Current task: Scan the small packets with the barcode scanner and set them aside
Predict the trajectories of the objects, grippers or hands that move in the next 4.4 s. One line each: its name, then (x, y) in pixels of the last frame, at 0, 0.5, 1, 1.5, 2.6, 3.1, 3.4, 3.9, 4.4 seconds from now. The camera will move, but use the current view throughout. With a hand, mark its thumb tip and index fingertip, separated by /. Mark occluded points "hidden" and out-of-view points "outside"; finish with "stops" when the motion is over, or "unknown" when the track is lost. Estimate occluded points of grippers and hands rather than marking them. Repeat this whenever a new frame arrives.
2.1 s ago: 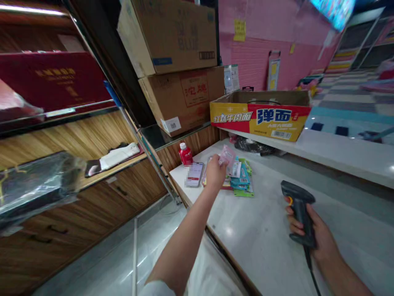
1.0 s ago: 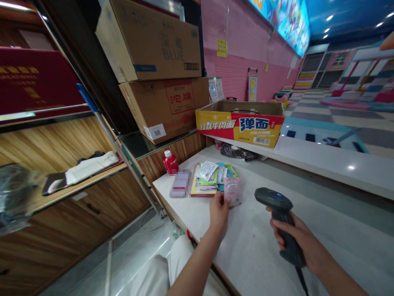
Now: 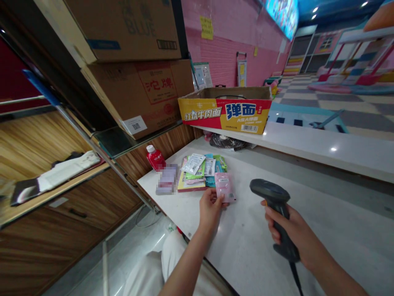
black barcode scanner: (277, 212) (313, 196) (314, 195) (301, 199) (275, 210) (273, 210) (273, 210) (265, 225) (265, 228)
pink packet: (224, 187) (248, 185) (260, 176) stops
silver-white packet: (195, 164) (195, 164) (195, 164) (195, 164) (195, 164) (188, 162) (197, 168) (211, 193) (212, 193)
left hand: (227, 193)/(222, 193) (247, 204)/(248, 198) (267, 198)/(263, 185) (232, 182)/(234, 180) (219, 177)/(219, 176) (186, 167)/(175, 158) (197, 172)/(195, 174) (204, 195)/(204, 192) (204, 195)/(204, 193)
right hand: (264, 206)/(262, 205) (297, 189)/(295, 187) (298, 187)/(296, 186) (285, 192)/(285, 191) (265, 206)/(263, 203) (266, 206)/(261, 202) (265, 206)/(260, 203) (256, 229)/(254, 223) (256, 235)/(255, 232)

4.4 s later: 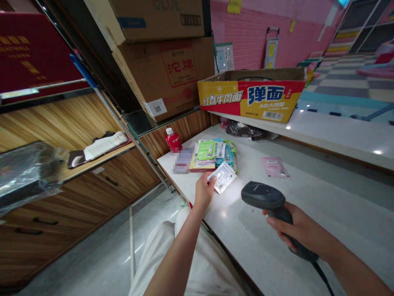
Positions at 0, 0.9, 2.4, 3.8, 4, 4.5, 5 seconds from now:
black barcode scanner: (275, 214) (312, 191) (311, 195) (276, 210) (280, 205) (321, 192) (326, 189)
silver-white packet: (223, 177) (255, 167) (262, 159) stops
green packet: (206, 150) (206, 150) (204, 147) (214, 171) (216, 171) (257, 168) (279, 160)
left hand: (215, 177)/(216, 175) (252, 180)/(253, 176) (208, 153)/(194, 148) (217, 179)/(213, 179) (218, 180)/(215, 178) (258, 172)/(252, 172) (271, 169)/(269, 169)
right hand: (264, 217)/(264, 216) (305, 185)/(298, 185) (302, 189)/(296, 186) (265, 208)/(263, 208) (269, 199)/(267, 199) (315, 184)/(309, 183) (323, 181)/(315, 181)

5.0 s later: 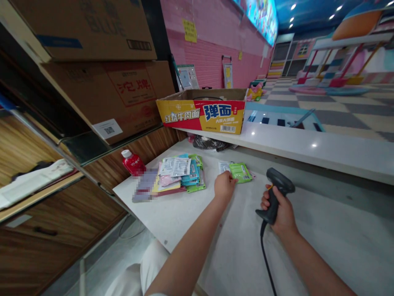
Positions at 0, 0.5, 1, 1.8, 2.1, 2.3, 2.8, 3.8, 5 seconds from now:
black barcode scanner: (276, 193) (276, 192) (277, 195) (275, 198) (258, 206) (246, 220) (243, 228) (269, 198) hidden
silver-white packet: (181, 167) (181, 167) (181, 167) (191, 172) (195, 199) (195, 199) (195, 199) (226, 172) (225, 173)
left hand: (236, 181)/(234, 181) (250, 184)/(250, 176) (200, 172)/(200, 169) (186, 178)/(183, 179) (188, 198)/(187, 198) (187, 199)/(187, 198) (187, 200)/(188, 199) (224, 179)/(227, 174) (166, 173)/(156, 173)
right hand: (272, 187)/(268, 187) (274, 186)/(269, 187) (271, 190)/(268, 191) (269, 193)/(266, 193) (248, 201)/(246, 200) (235, 224)/(234, 219) (233, 234)/(235, 231) (264, 191)/(259, 193) unknown

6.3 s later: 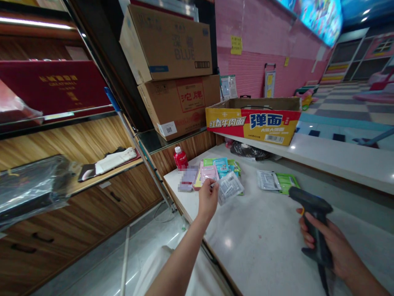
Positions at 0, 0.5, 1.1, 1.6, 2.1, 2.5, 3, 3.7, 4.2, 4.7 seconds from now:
black barcode scanner: (315, 221) (288, 231) (288, 233) (324, 218) (339, 219) (337, 218) (339, 219) (336, 222) (333, 222) (287, 232)
silver-white packet: (230, 187) (230, 201) (230, 200) (245, 204) (280, 178) (284, 179) stops
pink packet: (209, 174) (209, 174) (209, 174) (209, 174) (209, 174) (209, 174) (209, 174) (210, 173) (211, 175) (220, 188)
left hand: (216, 184)/(217, 185) (218, 198)/(219, 199) (219, 198)/(220, 199) (234, 194)/(232, 197) (276, 180)/(271, 178) (274, 190)/(278, 184) (276, 194)/(280, 186) (211, 177)/(201, 176) (212, 181)/(206, 180) (222, 196)/(214, 195)
right hand: (302, 213)/(299, 212) (275, 231)/(272, 229) (275, 230)/(272, 228) (313, 209)/(309, 209) (331, 209)/(325, 210) (331, 209)/(324, 209) (330, 209)/(324, 209) (328, 214)/(322, 214) (324, 214)/(319, 213) (275, 229)/(273, 225)

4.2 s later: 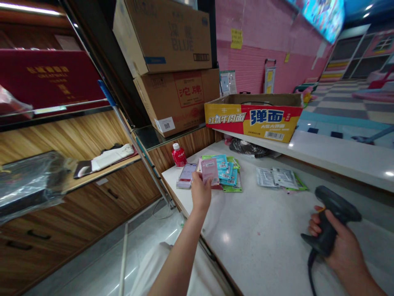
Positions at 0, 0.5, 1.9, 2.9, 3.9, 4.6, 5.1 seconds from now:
black barcode scanner: (332, 219) (286, 229) (327, 213) (328, 216) (288, 226) (287, 229) (308, 216)
pink packet: (210, 172) (218, 185) (265, 172) stops
blue packet: (221, 162) (221, 162) (221, 162) (220, 161) (224, 183) (225, 183) (235, 185)
left hand: (210, 179)/(204, 177) (221, 194)/(213, 192) (264, 176)/(257, 174) (225, 163)/(213, 162) (225, 188)/(220, 186) (225, 189)/(221, 187) (234, 189)/(229, 188)
right hand: (323, 211)/(318, 211) (275, 226)/(272, 222) (319, 205)/(314, 204) (316, 207)/(312, 206) (276, 220)/(272, 216) (273, 226)/(272, 227) (297, 208)/(295, 209)

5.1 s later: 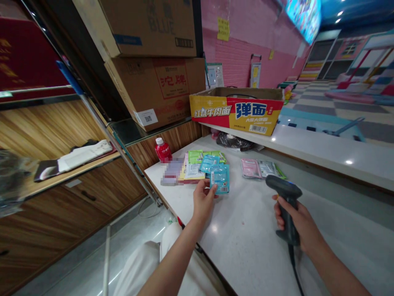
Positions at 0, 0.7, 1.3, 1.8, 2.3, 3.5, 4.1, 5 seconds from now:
black barcode scanner: (286, 205) (307, 200) (307, 201) (308, 203) (303, 203) (266, 217) (302, 202) (301, 204)
blue packet: (220, 179) (267, 162) (265, 167) stops
blue packet: (209, 164) (209, 164) (209, 164) (209, 164) (212, 165) (210, 180) (244, 170) (249, 166)
left hand: (219, 184)/(215, 183) (265, 167)/(263, 163) (253, 168)/(255, 169) (213, 167)/(205, 160) (210, 171)/(207, 172) (209, 185)/(207, 182) (243, 174)/(240, 171) (210, 155)/(209, 153)
right hand: (277, 198)/(275, 198) (302, 191)/(298, 193) (300, 193)/(296, 194) (299, 195)/(296, 196) (293, 195)/(290, 195) (256, 214)/(255, 214) (296, 193)/(290, 193) (293, 196)/(288, 196)

